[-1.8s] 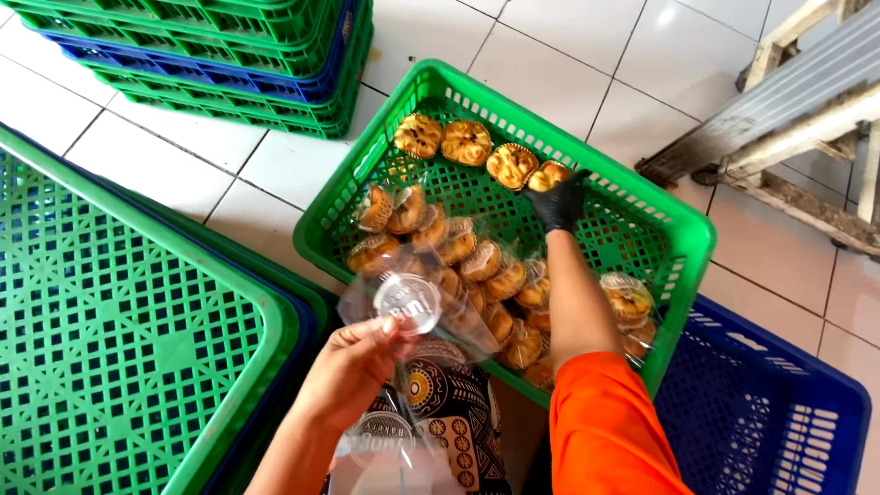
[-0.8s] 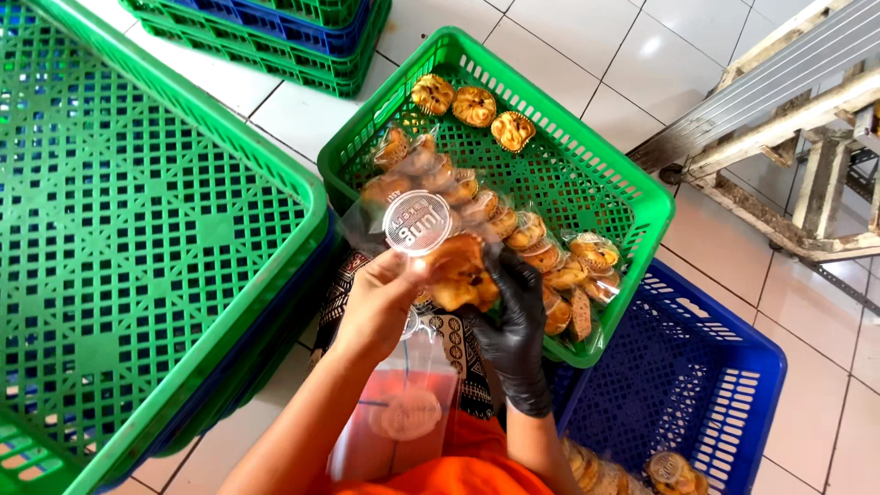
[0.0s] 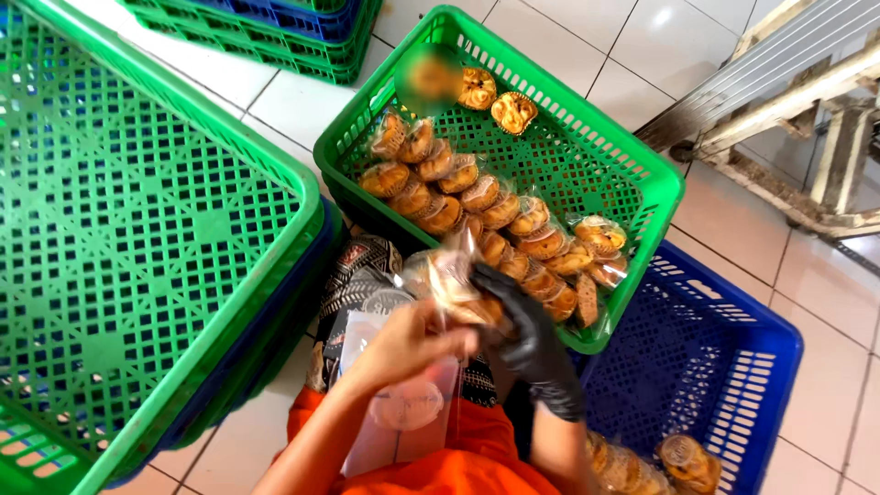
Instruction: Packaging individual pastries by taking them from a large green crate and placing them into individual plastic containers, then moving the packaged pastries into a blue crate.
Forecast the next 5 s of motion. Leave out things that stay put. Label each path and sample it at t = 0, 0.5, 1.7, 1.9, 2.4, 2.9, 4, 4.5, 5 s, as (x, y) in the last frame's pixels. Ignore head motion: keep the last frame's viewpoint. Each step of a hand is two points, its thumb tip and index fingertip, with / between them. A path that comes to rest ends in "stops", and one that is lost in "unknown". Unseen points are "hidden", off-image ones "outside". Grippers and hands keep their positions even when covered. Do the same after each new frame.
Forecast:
golden pastry in paper cup: (465, 286) (586, 208) stops
golden pastry in paper cup: (514, 113) (514, 113) (514, 113) (517, 112) (544, 123) (481, 218) (503, 258) (498, 269) (471, 288)
clear plastic bag with logo: (457, 279) (586, 207) (590, 199) stops
clear plastic bag with logo: hidden hidden (384, 220) (372, 211) (364, 178) (386, 207) (407, 229) (410, 234) (429, 252)
left hand: (485, 343)/(469, 332) (402, 320)/(398, 283) (385, 241)/(394, 249) (378, 238)/(389, 237) (371, 201)/(379, 201) (395, 229)/(407, 230) (420, 252)/(429, 262) (418, 251)/(434, 245) (466, 296)/(460, 265)
right hand: (463, 320)/(476, 270) (590, 223)/(590, 207) (518, 137)/(542, 132) (485, 125)/(550, 106) (528, 150)/(576, 112) (477, 238)/(511, 215) (492, 285)/(538, 252) (492, 292)/(536, 258) (468, 313)/(515, 266)

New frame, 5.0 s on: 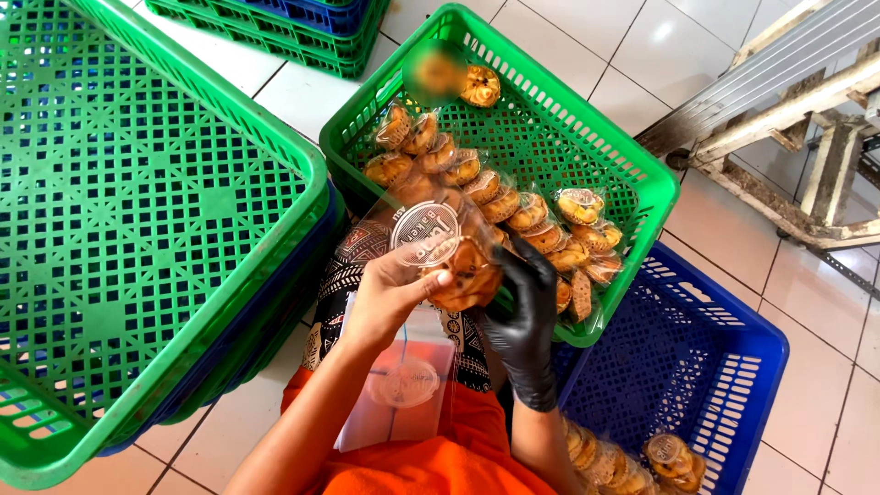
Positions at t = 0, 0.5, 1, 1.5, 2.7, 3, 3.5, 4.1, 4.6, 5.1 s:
golden pastry in paper cup: (465, 274) (467, 277) (456, 257) (560, 186) stops
golden pastry in paper cup: (478, 85) (478, 85) (478, 85) (478, 85) (478, 85) (478, 85) (478, 85) (496, 75) (541, 199) (460, 263)
clear plastic bag with logo: (425, 237) (435, 232) (460, 248) (561, 183) stops
clear plastic bag with logo: hidden hidden hidden hidden (455, 256) (448, 257) (399, 214) (377, 211) (376, 182) (407, 218)
left hand: (459, 281)/(454, 251) (465, 276)/(455, 272) (470, 315)/(471, 310) (404, 343)/(399, 317) (431, 274)/(436, 276) (427, 276)/(442, 278) (384, 229)/(390, 248) (368, 231)/(373, 236) (364, 204)/(380, 211) (415, 264)/(418, 275)
right hand: (461, 299)/(508, 254) (461, 308)/(522, 253) (485, 278)/(495, 257) (551, 205)/(564, 189) (478, 286)/(481, 268) (484, 276)/(484, 265) (478, 126)/(519, 102) (483, 99)/(526, 72) (519, 235)/(590, 202) (467, 290)/(494, 240)

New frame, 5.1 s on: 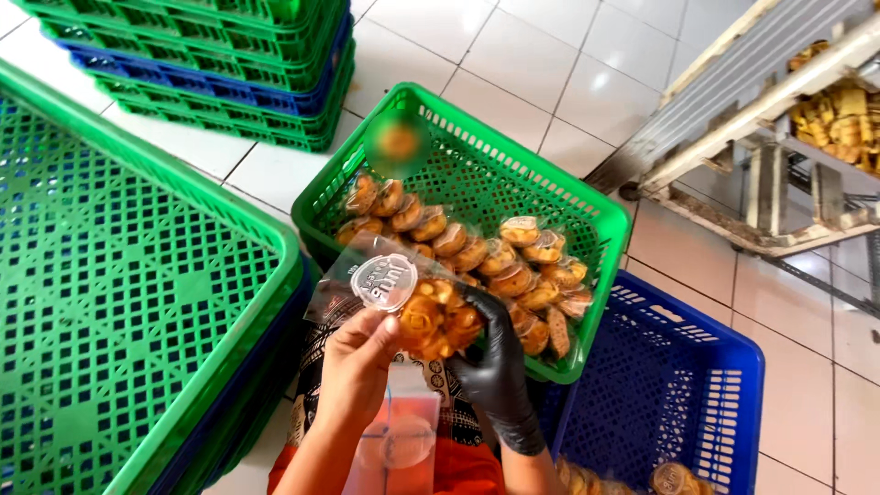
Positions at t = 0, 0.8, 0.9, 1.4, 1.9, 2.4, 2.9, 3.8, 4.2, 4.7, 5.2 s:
golden pastry in paper cup: (437, 318) (440, 317) (445, 315) (510, 198) (501, 218) stops
golden pastry in paper cup: (397, 140) (397, 140) (397, 140) (397, 140) (397, 140) (397, 140) (404, 146) (413, 273) (415, 358) (451, 391) (461, 362)
clear plastic bag with logo: (384, 282) (435, 303) (440, 305) (510, 196) (501, 215) stops
clear plastic bag with logo: hidden hidden hidden hidden hidden (421, 295) (336, 251) (343, 261) (378, 307) (438, 358) (453, 357)
left hand: (396, 324)/(400, 334) (444, 353)/(443, 337) (450, 377)/(452, 351) (382, 405)/(375, 393) (376, 377)/(385, 369) (419, 299)/(417, 309) (338, 271)/(336, 293) (348, 277)/(362, 280) (396, 355)/(403, 318) (462, 396)/(460, 395) (452, 476)/(454, 449)
right hand: (448, 343)/(467, 292) (441, 346)/(456, 290) (447, 345)/(454, 311) (508, 209)/(515, 197) (523, 289)/(508, 277) (438, 310)/(445, 311) (390, 162)/(435, 135) (421, 299)/(439, 256) (420, 386)/(444, 340) (441, 398)/(462, 380) (465, 391)/(482, 365)

